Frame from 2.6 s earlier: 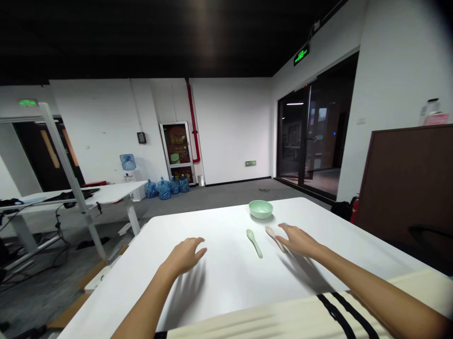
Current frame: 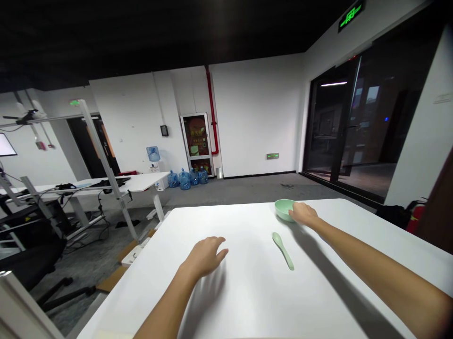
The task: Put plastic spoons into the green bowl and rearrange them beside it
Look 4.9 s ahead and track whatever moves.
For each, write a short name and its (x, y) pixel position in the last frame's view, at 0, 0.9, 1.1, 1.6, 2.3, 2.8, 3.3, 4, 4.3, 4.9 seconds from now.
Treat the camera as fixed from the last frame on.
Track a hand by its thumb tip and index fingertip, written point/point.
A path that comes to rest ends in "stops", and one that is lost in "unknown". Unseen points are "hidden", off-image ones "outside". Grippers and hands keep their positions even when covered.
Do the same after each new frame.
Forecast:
beige plastic spoon: (292, 213) (298, 218) (298, 218) (298, 218) (298, 218) hidden hidden (298, 214) (302, 228) (309, 244)
right hand: (291, 211)/(295, 213) (306, 222)/(312, 220) (310, 234)/(313, 229) (311, 243)/(312, 235) (303, 225)/(309, 225) (290, 210)/(296, 212) (287, 213)/(293, 218) (305, 215)/(308, 219) (307, 229)/(314, 237) (312, 247)/(316, 253)

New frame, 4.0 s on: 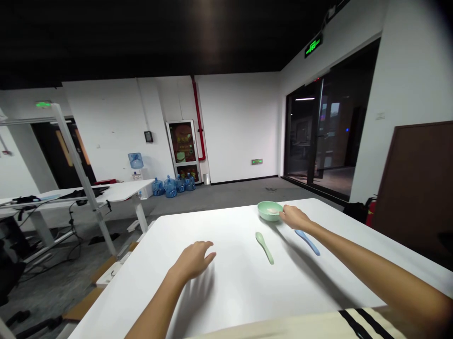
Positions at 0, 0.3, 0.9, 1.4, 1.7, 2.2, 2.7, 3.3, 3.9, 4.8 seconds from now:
beige plastic spoon: (276, 213) (279, 225) (285, 239) (286, 241) stops
right hand: (281, 214)/(285, 216) (283, 225)/(289, 232) (288, 241)/(292, 246) (289, 250)/(292, 250) (286, 245)/(291, 246) (282, 228)/(284, 220) (288, 233)/(289, 219) (287, 234)/(289, 224) (287, 234)/(289, 227) (288, 251)/(292, 252)

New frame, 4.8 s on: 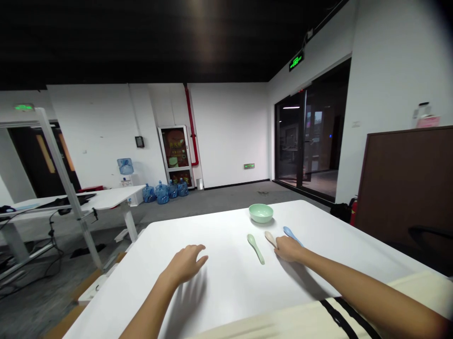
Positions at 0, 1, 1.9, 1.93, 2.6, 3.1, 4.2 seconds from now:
beige plastic spoon: (274, 242) (301, 233) (295, 230) (295, 230) (295, 230) (295, 230) hidden
blue plastic spoon: (292, 236) (292, 236) (291, 234) (291, 234) (277, 241) stops
right hand: (276, 250)/(280, 251) (307, 240)/(308, 239) (295, 240)/(295, 237) (296, 240)/(295, 237) (279, 245)/(286, 248) (277, 242)/(287, 248) (279, 242)/(279, 226)

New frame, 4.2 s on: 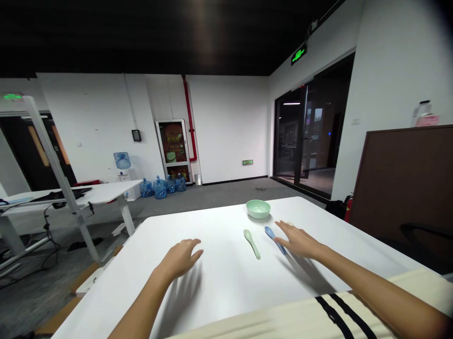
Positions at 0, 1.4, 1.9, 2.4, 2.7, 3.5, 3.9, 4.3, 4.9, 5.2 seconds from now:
beige plastic spoon: hidden (278, 211) (259, 208) (260, 210) stops
right hand: (275, 238)/(276, 222) (280, 215)/(286, 219) (261, 208)/(264, 211) (258, 210)/(263, 212) (258, 208)/(264, 213) (271, 231)/(273, 224) (273, 230)/(276, 225) (268, 220)/(272, 218) (258, 210)/(264, 215) (259, 210)/(263, 215)

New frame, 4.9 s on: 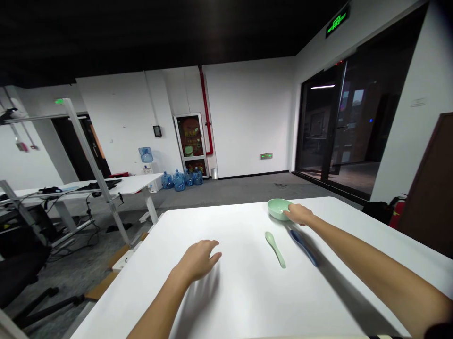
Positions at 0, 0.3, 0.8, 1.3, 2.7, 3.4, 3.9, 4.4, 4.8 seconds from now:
beige plastic spoon: (283, 213) (285, 213) (283, 210) (282, 235) (290, 248) (296, 262) stops
green plastic spoon: (275, 250) (275, 250) (275, 250) (275, 250) (275, 250) (275, 245) (281, 227) (316, 236) (322, 240)
right hand: (283, 211)/(291, 217) (284, 211)/(289, 217) (287, 210)/(289, 212) (286, 233)/(289, 240) (287, 254)/(290, 253) (278, 253)/(280, 248) (285, 233)/(292, 241) (321, 240)/(327, 244) (330, 246)/(331, 246)

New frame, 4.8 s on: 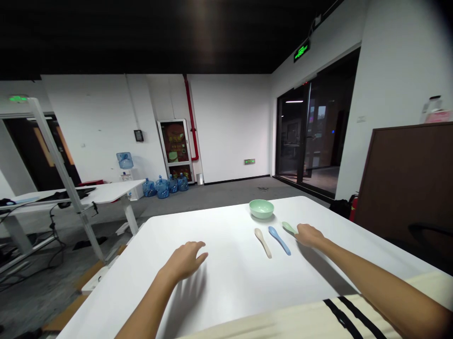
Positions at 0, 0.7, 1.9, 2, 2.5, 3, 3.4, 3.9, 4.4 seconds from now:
beige plastic spoon: (263, 243) (263, 243) (263, 243) (263, 243) (263, 243) (263, 243) (263, 243) (260, 240) (258, 207)
right hand: (299, 236)/(300, 237) (301, 240)/(301, 239) (267, 221)/(269, 218) (263, 224)/(265, 220) (264, 233)/(266, 226) (266, 234)/(268, 229) (260, 231)/(268, 235) (263, 249)/(264, 246) (262, 211)/(266, 214)

